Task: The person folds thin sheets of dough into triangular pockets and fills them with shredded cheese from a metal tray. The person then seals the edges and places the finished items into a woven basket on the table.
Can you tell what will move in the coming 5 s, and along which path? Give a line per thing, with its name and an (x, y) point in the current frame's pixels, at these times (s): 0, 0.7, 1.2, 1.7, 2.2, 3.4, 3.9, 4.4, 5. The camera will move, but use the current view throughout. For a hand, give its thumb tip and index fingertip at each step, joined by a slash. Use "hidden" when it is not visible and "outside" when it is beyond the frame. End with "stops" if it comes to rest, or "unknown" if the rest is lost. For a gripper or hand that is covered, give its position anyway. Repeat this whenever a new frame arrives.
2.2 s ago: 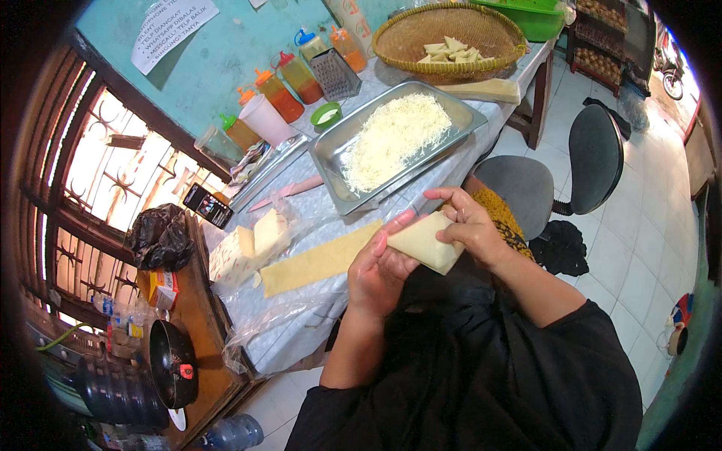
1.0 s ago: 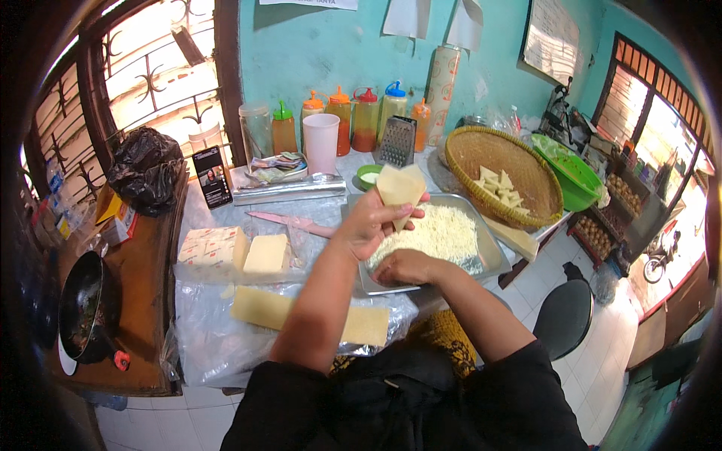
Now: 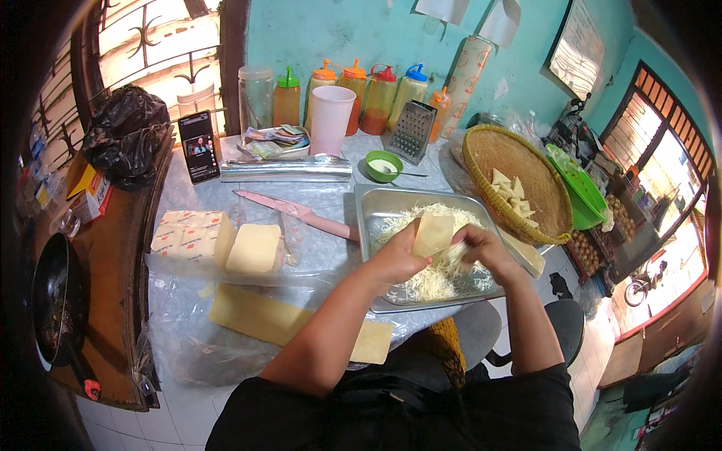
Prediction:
folded triangular dough pocket: (433, 235) (430, 235) (426, 227) (420, 220) (430, 231) (434, 234) (425, 227) (424, 227) (433, 228)
left hand: (433, 261)/(439, 223) (432, 263)/(438, 223) (433, 237)/(433, 227) (428, 248)/(428, 216) (428, 259)/(429, 223) (443, 249)/(443, 236) (442, 245)/(443, 234) (439, 238)/(440, 232) (433, 231)/(437, 226)
right hand: (466, 261)/(455, 246) (447, 230)/(442, 218) (464, 226)/(462, 214) (445, 283)/(438, 273) (473, 248)/(465, 237) (456, 221)/(447, 204) (447, 228)/(435, 214) (441, 228)/(429, 213) (463, 219)/(454, 206)

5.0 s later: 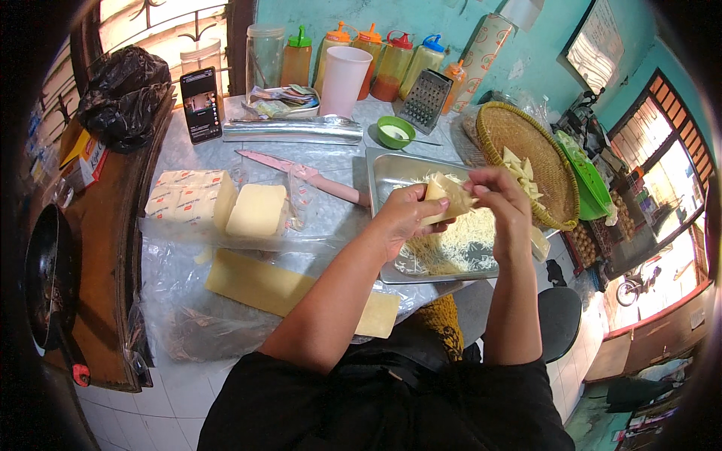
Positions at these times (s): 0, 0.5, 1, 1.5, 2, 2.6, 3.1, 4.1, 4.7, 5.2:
folded triangular dough pocket: (448, 198) (454, 201) (450, 209) (449, 200) (451, 209) (445, 203) (454, 229) (429, 188) (476, 214) (478, 219)
left hand: (448, 202)/(451, 197) (459, 205)/(461, 197) (454, 222)/(451, 214) (452, 209)/(448, 204) (454, 215)/(454, 205) (449, 202)/(449, 201) (458, 227)/(462, 228) (438, 191)/(438, 186) (474, 221)/(477, 210) (467, 213)/(466, 218)
right hand: (481, 191)/(472, 178) (463, 244)/(427, 214) (485, 225)/(487, 194) (476, 226)/(481, 200) (471, 233)/(469, 226) (471, 248)/(476, 221) (467, 268)/(463, 230) (477, 235)/(471, 226) (488, 236)/(470, 182) (471, 228)/(477, 198)

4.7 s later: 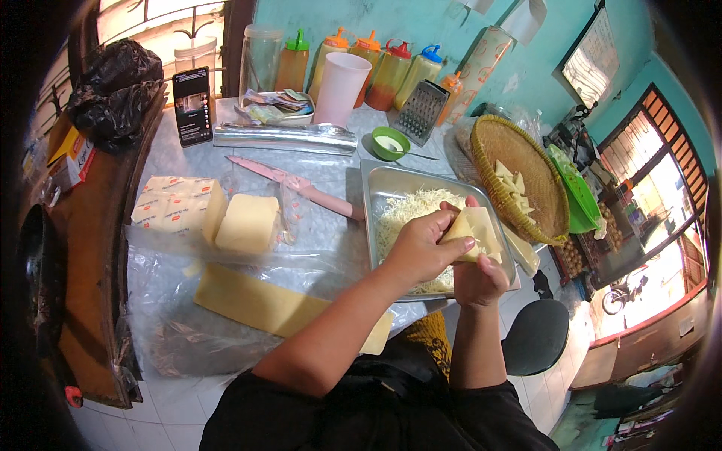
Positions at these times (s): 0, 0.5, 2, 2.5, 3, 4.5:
folded triangular dough pocket: (473, 233) (474, 238) (471, 253) (456, 237) (430, 246) (427, 222)
left hand: (470, 241)/(473, 229) (462, 231)/(461, 236) (434, 204)/(453, 221) (444, 221)/(451, 236) (436, 226)/(446, 236) (408, 205)/(431, 212)
right hand: (485, 257)/(466, 200) (466, 247)/(473, 216) (445, 261)/(449, 227) (468, 239)/(445, 240) (427, 252)/(415, 250) (431, 234)/(434, 219)

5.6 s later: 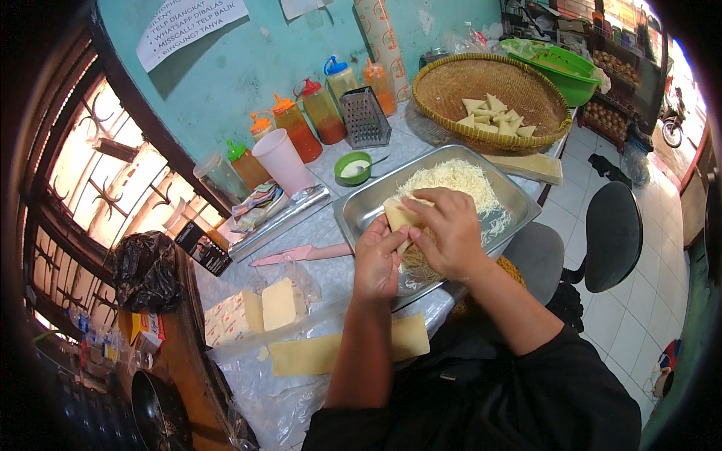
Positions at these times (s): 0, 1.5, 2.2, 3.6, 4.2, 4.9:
folded triangular dough pocket: (402, 218) (412, 229) (394, 243) (334, 204) stops
left hand: (403, 228)/(403, 208) (406, 228)/(419, 211) (359, 218)/(395, 210) (319, 206)/(331, 203) (326, 207)/(331, 201) (324, 209)/(324, 206)
right hand: (415, 231)/(412, 204) (423, 245)/(406, 215) (402, 260)/(392, 220) (388, 162)/(392, 158) (394, 154)/(388, 147) (398, 154)/(386, 148)

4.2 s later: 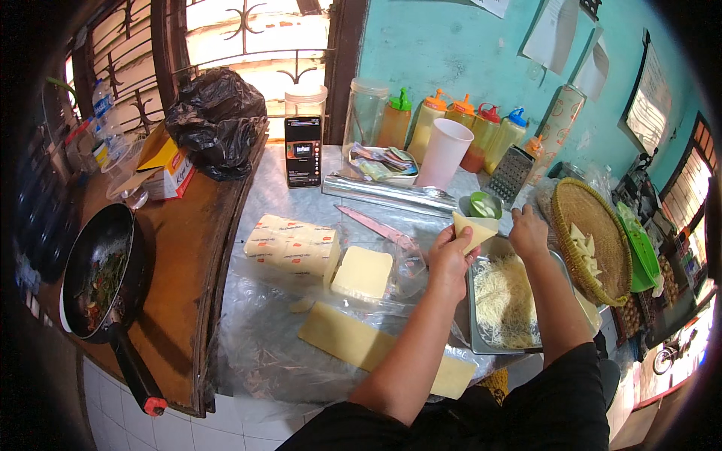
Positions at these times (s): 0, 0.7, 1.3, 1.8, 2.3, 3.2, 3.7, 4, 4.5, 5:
folded triangular dough pocket: (474, 231) (467, 231) (483, 232) (482, 238) (480, 237) (527, 258) (516, 247) (510, 248) (500, 249) (518, 265)
metal spoon: (494, 210) (503, 211) (518, 237) (519, 246) (517, 221) (498, 216) stops
left hand: (468, 226)/(467, 223) (462, 225)/(457, 221) (480, 229)/(476, 216) (483, 233)/(480, 222) (480, 232)/(477, 224) (529, 263)/(521, 233) (514, 247)/(513, 233) (498, 241)/(501, 232) (494, 241)/(500, 236) (503, 256)/(509, 259)
right hand: (517, 225)/(515, 215) (517, 227)/(510, 213) (544, 263)/(537, 247) (546, 269)/(538, 255) (535, 247)/(528, 231) (531, 280)/(526, 248) (513, 276)/(527, 242) (496, 287)/(505, 256) (508, 290)/(516, 257) (523, 286)/(531, 253)

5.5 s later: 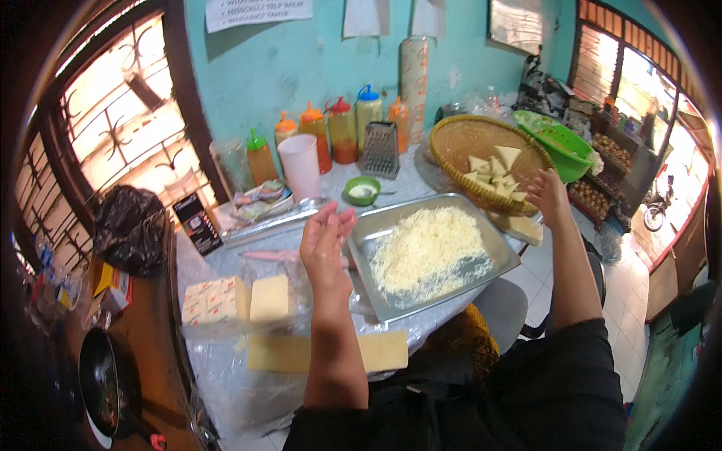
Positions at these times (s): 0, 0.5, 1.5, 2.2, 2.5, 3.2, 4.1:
long flat dough sheet: (305, 353) (305, 353) (323, 351) stops
left hand: (328, 217)/(332, 206) (329, 335)/(329, 300) (389, 363)/(388, 356) (385, 363)/(388, 358) (386, 364)/(390, 358) (388, 368)/(391, 358) (385, 365)/(385, 363)
right hand: (539, 172)/(535, 172) (415, 351)/(406, 339) (398, 366)/(392, 357) (395, 364)/(396, 357) (397, 364)/(398, 358) (400, 367)/(398, 361) (395, 366)/(394, 362)

